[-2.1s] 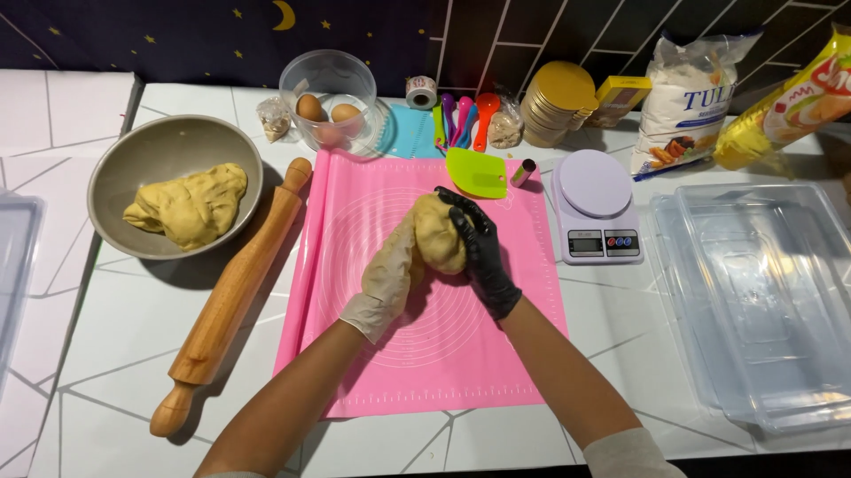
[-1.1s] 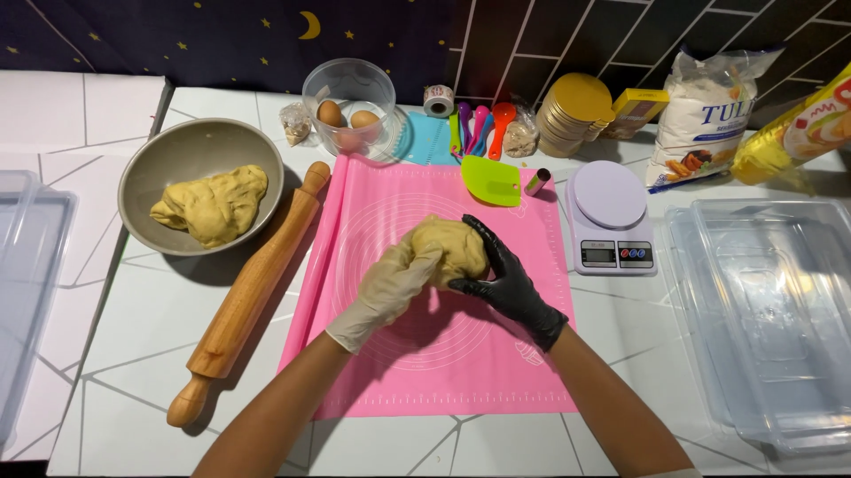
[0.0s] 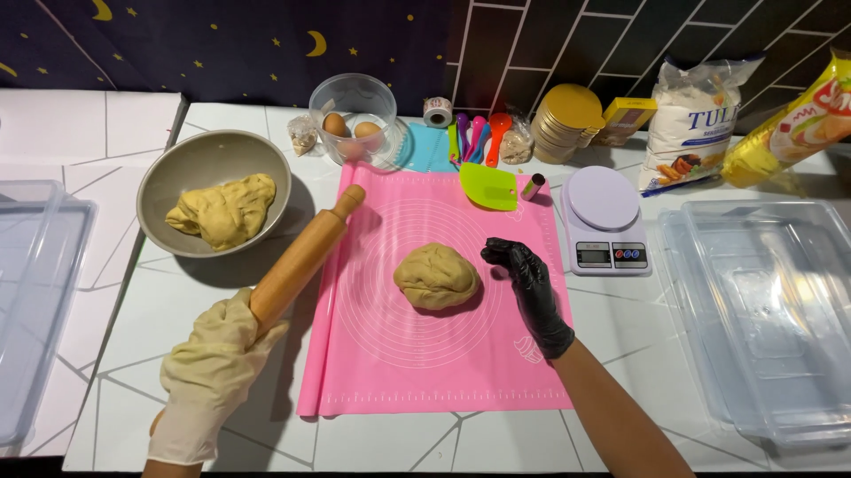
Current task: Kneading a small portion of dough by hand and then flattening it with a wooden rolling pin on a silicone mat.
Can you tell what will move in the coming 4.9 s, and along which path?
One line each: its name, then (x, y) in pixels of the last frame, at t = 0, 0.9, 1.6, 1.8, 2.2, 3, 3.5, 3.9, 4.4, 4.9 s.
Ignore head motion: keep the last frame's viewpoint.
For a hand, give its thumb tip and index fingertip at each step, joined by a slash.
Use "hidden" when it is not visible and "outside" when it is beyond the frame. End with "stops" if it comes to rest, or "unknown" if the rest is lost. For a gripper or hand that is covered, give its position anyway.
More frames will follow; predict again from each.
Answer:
wooden rolling pin: (282, 284) (439, 255) (431, 271) (435, 259) (435, 270) (430, 272) (430, 251) (427, 260) stops
left hand: (284, 323)/(260, 305) (409, 230)/(387, 240) (390, 250)/(375, 264) (395, 225)/(382, 237) (390, 250)/(379, 259) (395, 240)/(376, 259) (403, 210)/(385, 209) (405, 216)/(382, 193) (409, 222)/(390, 199) (407, 226)/(389, 203)
right hand: (515, 249)/(492, 240) (474, 232)/(485, 244) (460, 249)/(470, 252) (462, 234)/(472, 240) (462, 248)/(470, 250) (473, 246)/(485, 259) (470, 216)/(476, 230) (467, 230)/(481, 241) stops

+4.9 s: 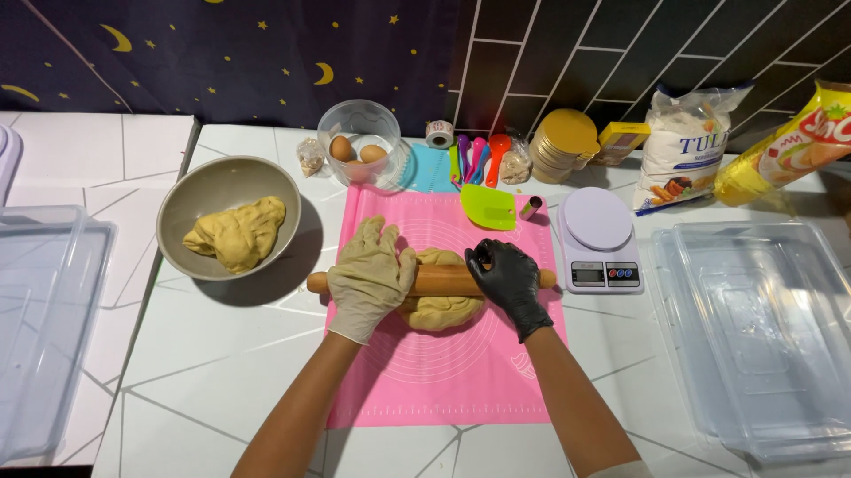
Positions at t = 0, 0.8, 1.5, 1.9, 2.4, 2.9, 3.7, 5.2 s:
wooden rolling pin: (432, 280) (430, 282) (433, 272) (435, 256) (436, 282) (433, 275) (432, 326) (435, 254)
left hand: (412, 252)/(395, 228) (413, 246)/(402, 234) (411, 228)/(394, 241) (404, 205)/(392, 218) (418, 265)/(401, 253) (417, 235)/(394, 232) (410, 334)/(394, 284) (415, 217)/(394, 233)
right hand: (468, 256)/(480, 262) (472, 255)/(485, 263) (475, 239)/(486, 252) (471, 214)/(485, 232) (475, 270)/(483, 270) (457, 239)/(470, 231) (461, 339)/(478, 296) (459, 231)/(471, 235)

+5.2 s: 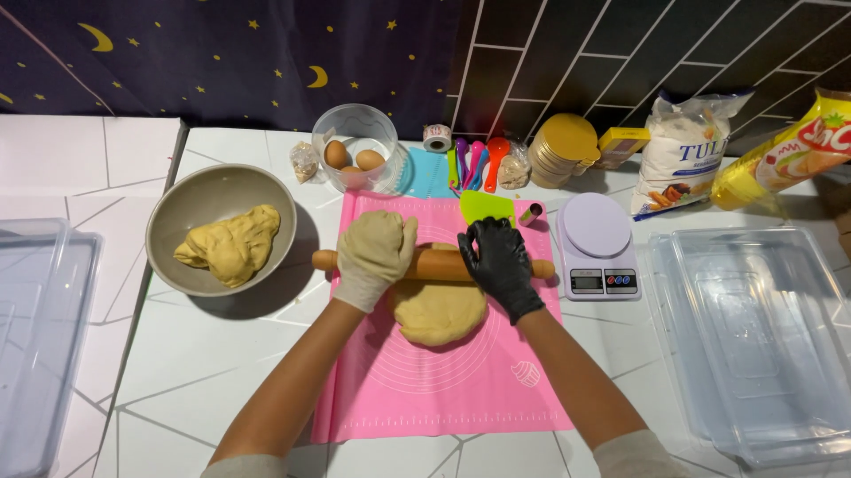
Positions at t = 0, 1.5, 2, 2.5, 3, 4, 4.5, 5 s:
wooden rolling pin: (433, 264) (437, 279) (436, 290) (438, 297) (435, 344) (433, 352) (435, 296) (436, 326)
left hand: (413, 228)/(392, 244) (414, 262)/(398, 277) (413, 273)/(393, 278) (409, 248)/(391, 251) (405, 338)/(393, 328) (413, 360)/(393, 343) (410, 319)/(395, 316) (412, 326)/(402, 320)
right hand: (458, 240)/(470, 243) (472, 263)/(490, 273) (463, 278)/(475, 271) (468, 250)/(483, 256) (460, 338)/(476, 326) (472, 352)/(476, 331) (464, 259)/(479, 264) (470, 325)/(477, 311)

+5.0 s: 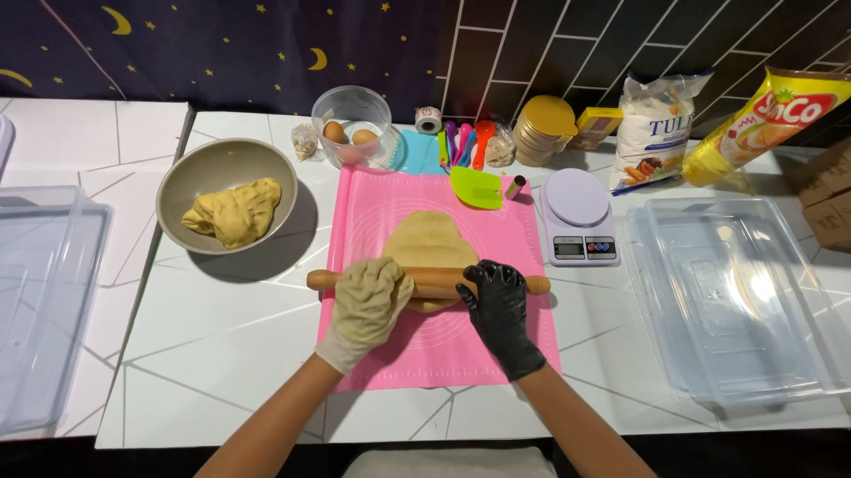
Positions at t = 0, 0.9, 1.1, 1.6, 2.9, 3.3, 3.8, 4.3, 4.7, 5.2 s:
wooden rolling pin: (428, 283) (429, 240) (429, 260) (427, 268) (444, 265) (424, 275) (422, 242) (423, 278) (422, 296) (423, 284)
left hand: (405, 281)/(397, 274) (418, 211)/(403, 199) (413, 260)/(396, 246) (388, 244)/(380, 242) (325, 241)/(319, 257) (395, 264)/(385, 256) (399, 209)/(384, 206) (390, 236)/(383, 218) (403, 269)/(382, 235) (399, 237)/(375, 204)
right hand: (460, 283)/(467, 270) (455, 223)/(468, 232) (456, 263)/(458, 243) (452, 294)/(457, 252) (481, 286)/(482, 244) (455, 292)/(455, 254) (446, 220)/(455, 214) (461, 257)/(460, 236) (448, 274)/(452, 245) (448, 253)/(453, 224)

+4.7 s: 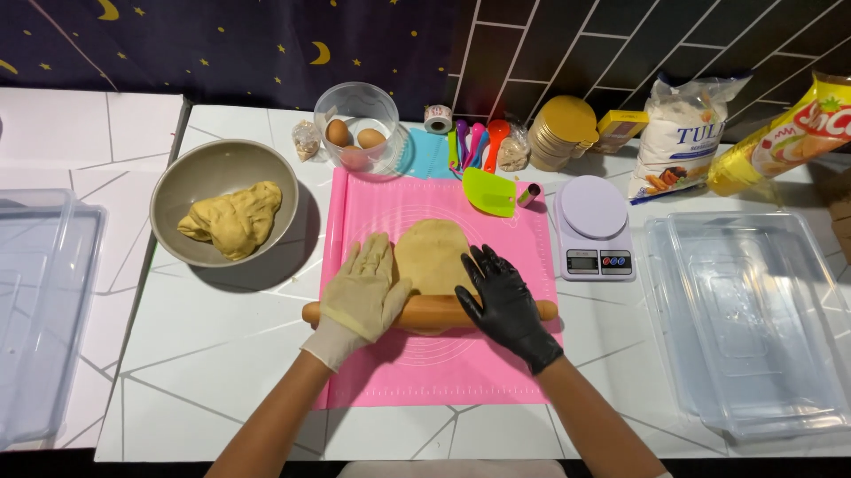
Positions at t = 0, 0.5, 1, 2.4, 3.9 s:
wooden rolling pin: (429, 312) (431, 299) (428, 336) (434, 300) (433, 229)
left hand: (411, 285)/(389, 246) (407, 251)/(382, 212) (409, 317)/(391, 269) (418, 307)/(404, 274) (410, 181)/(392, 191)
right hand: (458, 291)/(462, 258) (458, 267)/(464, 235) (458, 334)/(458, 289) (466, 311)/(462, 278) (463, 189)/(474, 201)

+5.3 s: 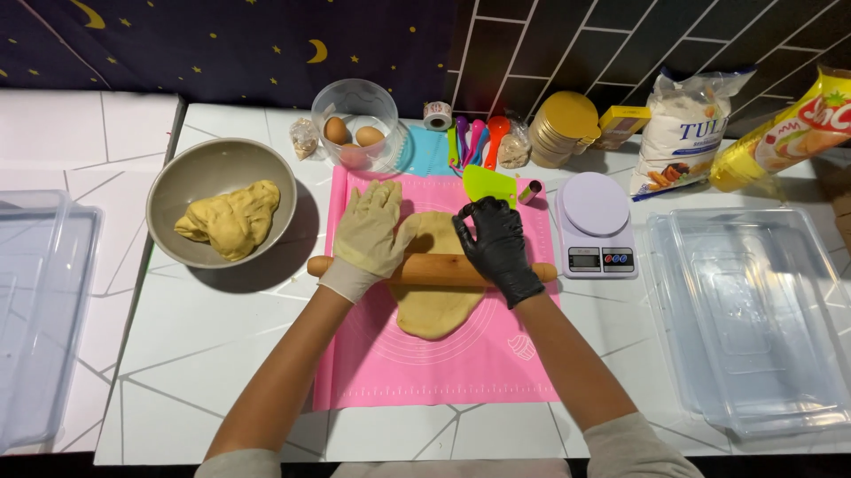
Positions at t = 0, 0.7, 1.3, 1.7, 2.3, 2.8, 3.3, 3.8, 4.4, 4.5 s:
wooden rolling pin: (432, 270) (431, 279) (432, 319) (431, 302) (429, 340) (431, 317) (434, 287) (435, 233) stops
left hand: (415, 220)/(398, 198) (416, 241)/(396, 198) (419, 319)/(402, 273) (415, 283)/(399, 235) (412, 348)/(399, 300) (420, 311)/(400, 258) (404, 315)/(403, 266) (425, 212)/(404, 216) (422, 211)/(408, 198) (419, 208)/(403, 209)
right hand: (458, 217)/(465, 208) (446, 245)/(453, 214) (452, 323)/(456, 283) (450, 287)/(451, 252) (455, 353)/(454, 312) (450, 316)/(450, 276) (468, 311)/(470, 267) (460, 227)/(462, 214) (458, 223)/(463, 215) (460, 217)/(467, 212)

